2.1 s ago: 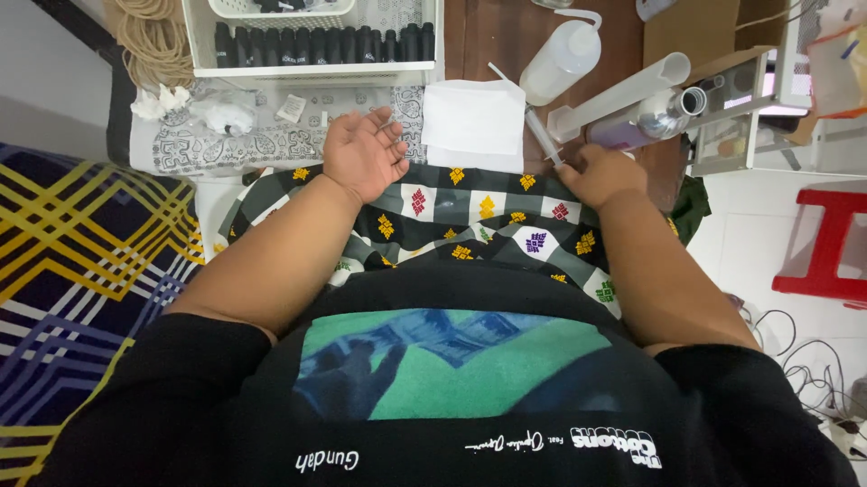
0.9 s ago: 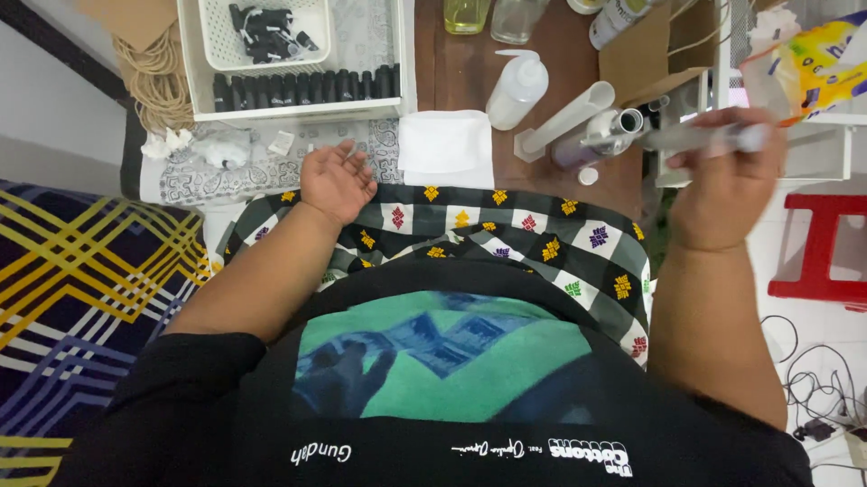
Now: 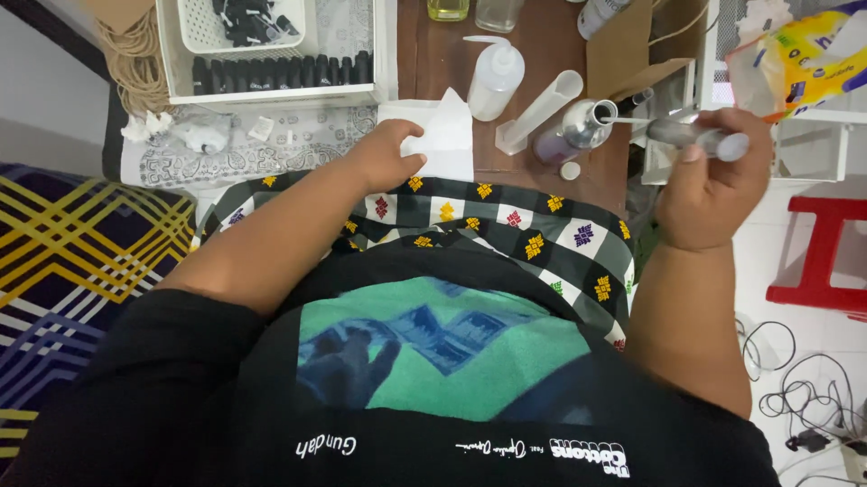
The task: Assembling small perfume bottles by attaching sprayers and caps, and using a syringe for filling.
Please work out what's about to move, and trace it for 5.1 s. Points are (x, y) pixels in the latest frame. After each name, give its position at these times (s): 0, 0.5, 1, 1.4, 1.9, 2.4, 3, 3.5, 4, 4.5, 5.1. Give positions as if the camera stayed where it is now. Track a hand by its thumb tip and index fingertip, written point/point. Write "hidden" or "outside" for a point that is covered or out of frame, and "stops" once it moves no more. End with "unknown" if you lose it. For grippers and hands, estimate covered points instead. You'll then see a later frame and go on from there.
clear plastic syringe with tube: (694, 137) (576, 158) (575, 176) (575, 182) (598, 172) (623, 161) (765, 135) (759, 122) (738, 124) (731, 123) (724, 123)
left hand: (424, 157)/(421, 133) (576, 186)/(593, 140) (574, 194)/(569, 168) (576, 189)/(567, 171) (583, 191)/(565, 184) (582, 208)/(601, 154) (267, 154)/(312, 152) (282, 150)/(323, 148) stops
right hand: (694, 144)/(714, 120) (564, 158)/(577, 141) (552, 182)/(566, 163) (555, 172)/(567, 162) (563, 166)/(571, 161) (602, 159)/(612, 136) outside/(791, 120) (866, 179)/(789, 126) (834, 176)/(774, 133) (812, 156)/(767, 132) (793, 144)/(769, 136)

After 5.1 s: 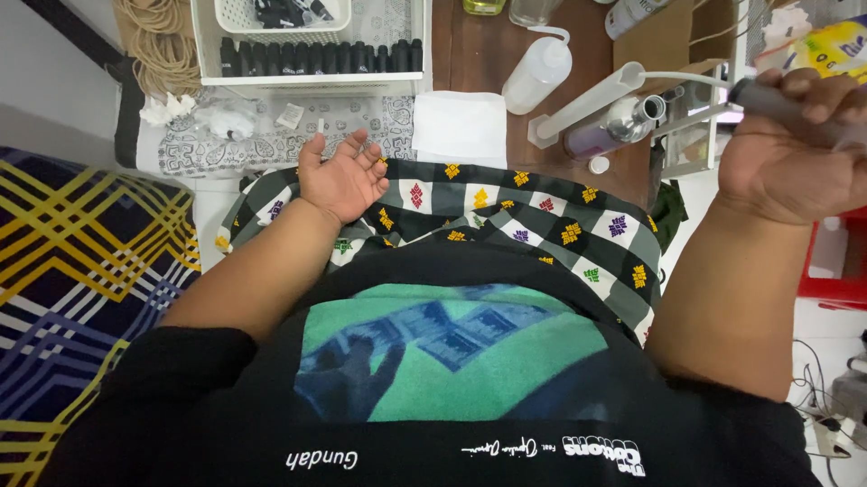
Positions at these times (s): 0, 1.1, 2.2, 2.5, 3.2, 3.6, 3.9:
clear plastic syringe with tube: (793, 111) (566, 142) (538, 146) stops
right hand: outside/(841, 122) (597, 151)/(586, 157) (558, 162)/(558, 156) (555, 161)/(555, 157) (542, 164)/(552, 160) (579, 159)/(581, 162) (611, 161)/(618, 155)

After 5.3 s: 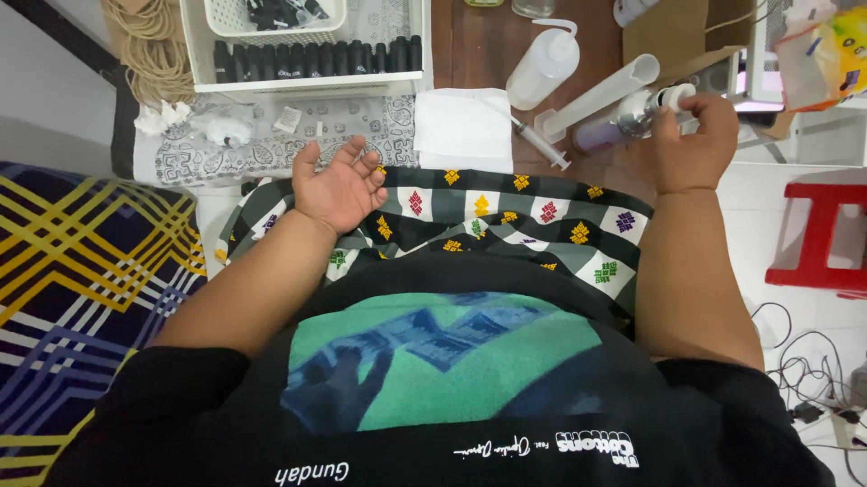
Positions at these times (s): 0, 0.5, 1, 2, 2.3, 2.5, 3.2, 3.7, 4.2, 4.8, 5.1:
left hand: (317, 147)/(360, 142) (318, 146)/(361, 143) (321, 142)/(364, 140) (325, 140)/(367, 137) (323, 141)/(366, 138) (321, 141)/(365, 137) (322, 141)/(365, 138) (327, 139)/(370, 136) (332, 138)/(373, 136) stops
right hand: (669, 109)/(683, 104) (671, 110)/(679, 77) (670, 115)/(668, 80) (655, 107)/(678, 83) (648, 101)/(679, 102) (660, 108)/(680, 92) (663, 111)/(682, 95) (663, 113)/(688, 92) (668, 106)/(691, 96) (659, 116)/(685, 79) (656, 111)/(674, 91)

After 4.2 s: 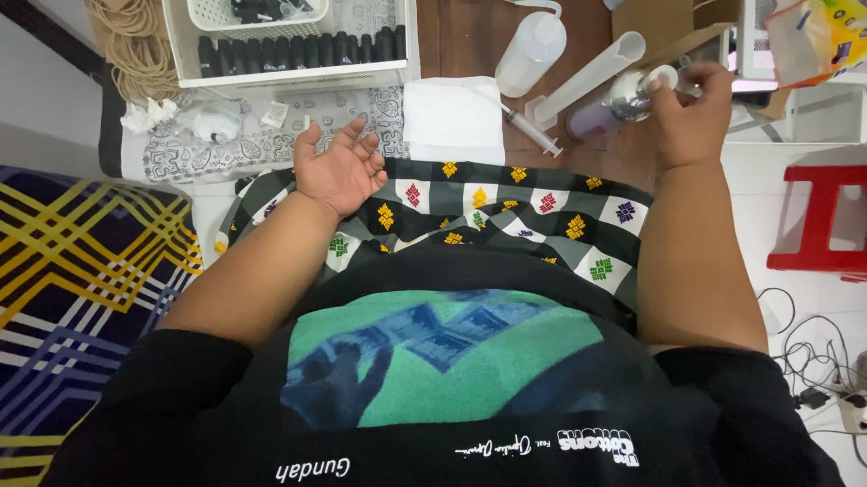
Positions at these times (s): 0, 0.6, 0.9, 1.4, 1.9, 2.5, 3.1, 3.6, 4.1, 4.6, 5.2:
translucent graduated cylinder: (588, 78) (588, 78) (588, 78) (588, 78) (649, 52) (439, 106) (429, 107) (431, 108) (419, 109) stops
white squeeze wash bottle: (530, 53) (530, 53) (530, 53) (530, 53) (530, 53) (530, 53) (536, 50) (559, 18) outside outside outside
left hand: (317, 128)/(360, 125) (320, 126)/(364, 125) (322, 125)/(364, 124) (322, 125)/(364, 122) (316, 127)/(359, 125) (336, 133)/(355, 120) (353, 138)/(348, 132) (354, 139)/(348, 132) (347, 140)/(347, 133) stops
right hand: (656, 84)/(680, 72) (649, 95)/(673, 56) (645, 90)/(663, 69) (608, 89)/(670, 15) (687, 45)/(708, 2) (496, 79)/(515, 44) (519, 68)/(584, 45) (537, 48)/outside outside outside outside

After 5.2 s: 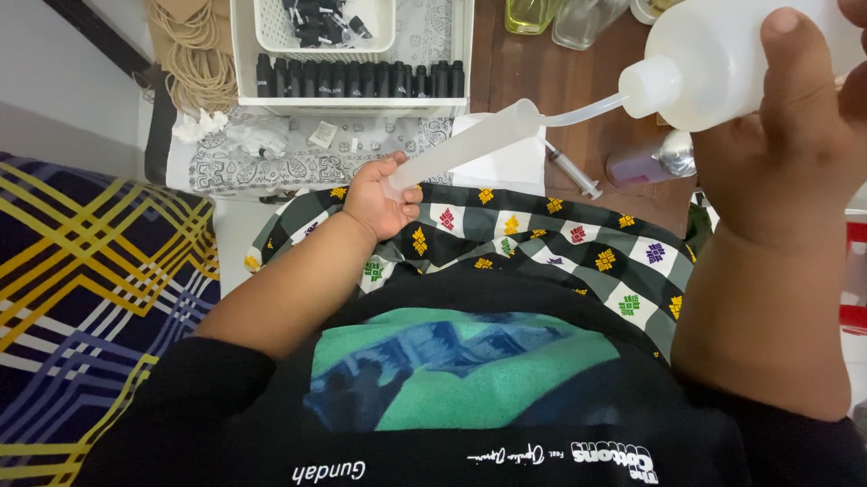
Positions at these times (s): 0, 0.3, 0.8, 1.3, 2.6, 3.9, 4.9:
translucent graduated cylinder: (465, 146) (465, 145) (467, 145) (469, 148) (471, 141) (505, 161) (575, 119)
white squeeze wash bottle: (725, 61) (730, 59) (713, 69) (712, 73) (655, 60) (608, 104) (608, 104)
left hand: (395, 169)/(397, 161) (396, 168)/(398, 160) (395, 168)/(399, 161) (397, 168)/(400, 160) (400, 166)/(405, 158) (418, 167)/(433, 164) (391, 161)/(414, 165)
right hand: (694, 40)/(783, 19) (695, 46)/(795, 16) (682, 58)/(775, 20) (665, 58)/(718, 27) (628, 72)/(666, 27) (553, 145)/(569, 123) (630, 99)/(653, 90)

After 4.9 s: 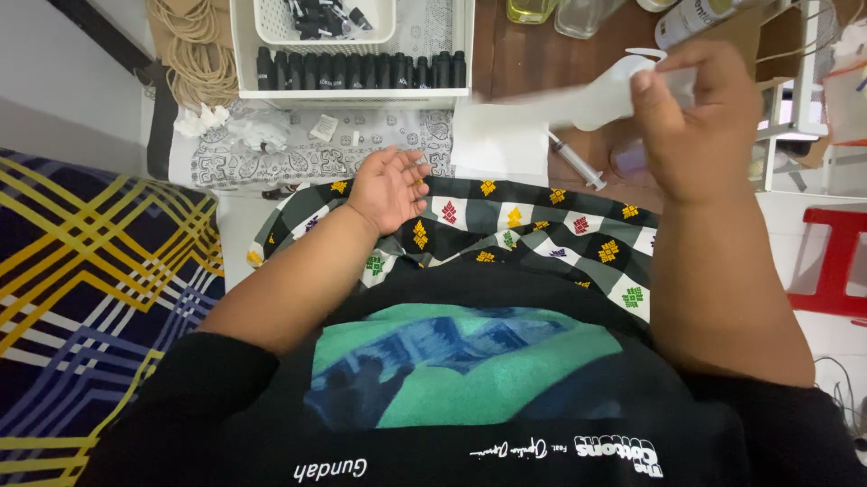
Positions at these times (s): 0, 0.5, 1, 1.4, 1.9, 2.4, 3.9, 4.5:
translucent graduated cylinder: (583, 103) (592, 133) (607, 88) (583, 135) (599, 107) (581, 118) (577, 144) (578, 154)
right hand: (639, 82)/(662, 72) (635, 85)/(660, 80) (639, 77)/(667, 70) (641, 84)/(661, 77) (638, 85)/(661, 81) (660, 74)/(674, 77) (653, 85)/(663, 86) (654, 89)/(662, 87)

